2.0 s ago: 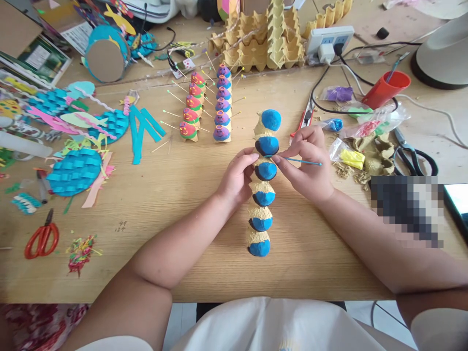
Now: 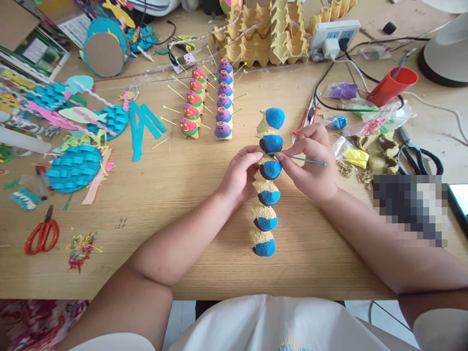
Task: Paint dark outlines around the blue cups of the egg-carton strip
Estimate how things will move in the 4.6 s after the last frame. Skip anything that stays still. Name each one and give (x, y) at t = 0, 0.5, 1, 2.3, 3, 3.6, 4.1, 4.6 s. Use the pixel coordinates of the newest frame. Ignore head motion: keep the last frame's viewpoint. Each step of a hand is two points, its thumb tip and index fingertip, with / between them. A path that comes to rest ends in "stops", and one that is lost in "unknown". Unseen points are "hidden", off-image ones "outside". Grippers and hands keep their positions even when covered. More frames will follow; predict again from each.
left hand: (261, 150)/(260, 153) (263, 151)/(262, 154) (267, 153)/(262, 154) stops

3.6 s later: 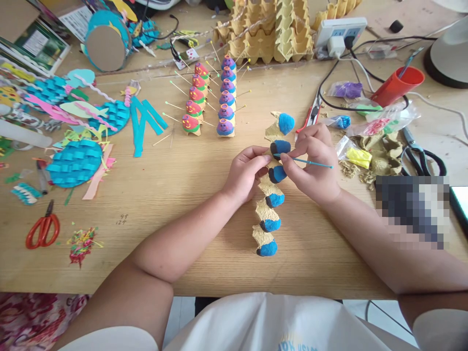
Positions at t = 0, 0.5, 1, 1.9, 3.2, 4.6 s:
egg-carton strip with blue cups: (273, 184) (273, 184) (273, 184) (273, 184) (268, 180) (263, 180)
left hand: (272, 154)/(267, 154) (273, 154)/(266, 154) (272, 155)/(267, 154) (272, 155)/(268, 154) (265, 147)/(265, 149) (264, 135)/(265, 153)

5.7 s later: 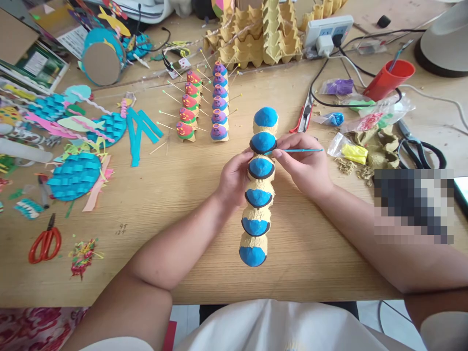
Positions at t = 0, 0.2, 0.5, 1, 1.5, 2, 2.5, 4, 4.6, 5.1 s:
egg-carton strip with blue cups: (260, 184) (260, 184) (260, 183) (258, 183) (259, 183) (264, 182) (265, 182) (264, 177) (265, 174) (263, 172)
left hand: (253, 151)/(254, 150) (252, 151)/(254, 149) (253, 151)/(256, 148) (251, 148)/(253, 148) (252, 149)/(254, 148) (254, 152)/(257, 147) (253, 153)/(254, 145) (258, 147)/(262, 144) (261, 147)/(259, 143) (255, 143)/(257, 140)
right hand: (272, 153)/(277, 155) (273, 155)/(278, 155) (271, 157)/(278, 155) (272, 156)/(277, 157) (268, 160)/(274, 158) (269, 156)/(273, 157) (270, 157)/(275, 158) (282, 140)/(277, 152) (272, 149)/(274, 151) (279, 139)/(271, 138)

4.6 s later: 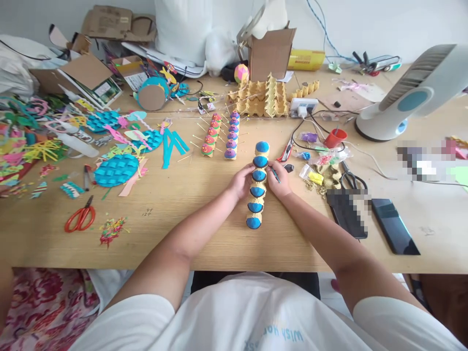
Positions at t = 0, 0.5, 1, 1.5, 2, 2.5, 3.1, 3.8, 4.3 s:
left hand: (258, 167)/(257, 164) (255, 163)/(256, 162) (257, 164)/(257, 162) (256, 158)/(257, 162) (255, 157)/(256, 164) (250, 156)/(254, 163) (249, 154)/(255, 162) (248, 154)/(255, 163) (245, 152)/(256, 164)
right hand: (264, 169)/(265, 170) (269, 163)/(264, 162) (268, 158)/(264, 160) (268, 158)/(265, 162) (267, 158)/(264, 163) (266, 159)/(263, 164) stops

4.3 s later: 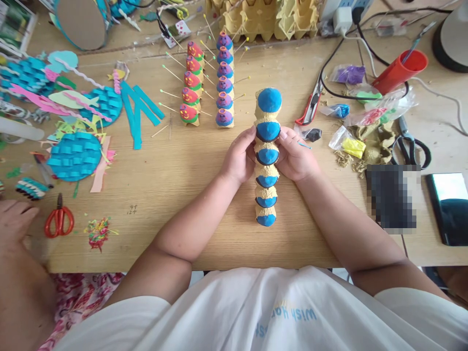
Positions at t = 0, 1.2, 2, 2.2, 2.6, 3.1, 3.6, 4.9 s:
left hand: (247, 114)/(266, 132) (253, 116)/(265, 130) (258, 120)/(267, 134) (255, 118)/(267, 133) (254, 118)/(268, 131) (253, 118)/(270, 132) stops
right hand: (280, 129)/(274, 132) (285, 122)/(276, 131) (286, 122)/(279, 132) (290, 121)/(279, 131) (286, 121)/(276, 132) (287, 122)/(276, 132) (284, 126)/(276, 131) (279, 130)/(279, 134)

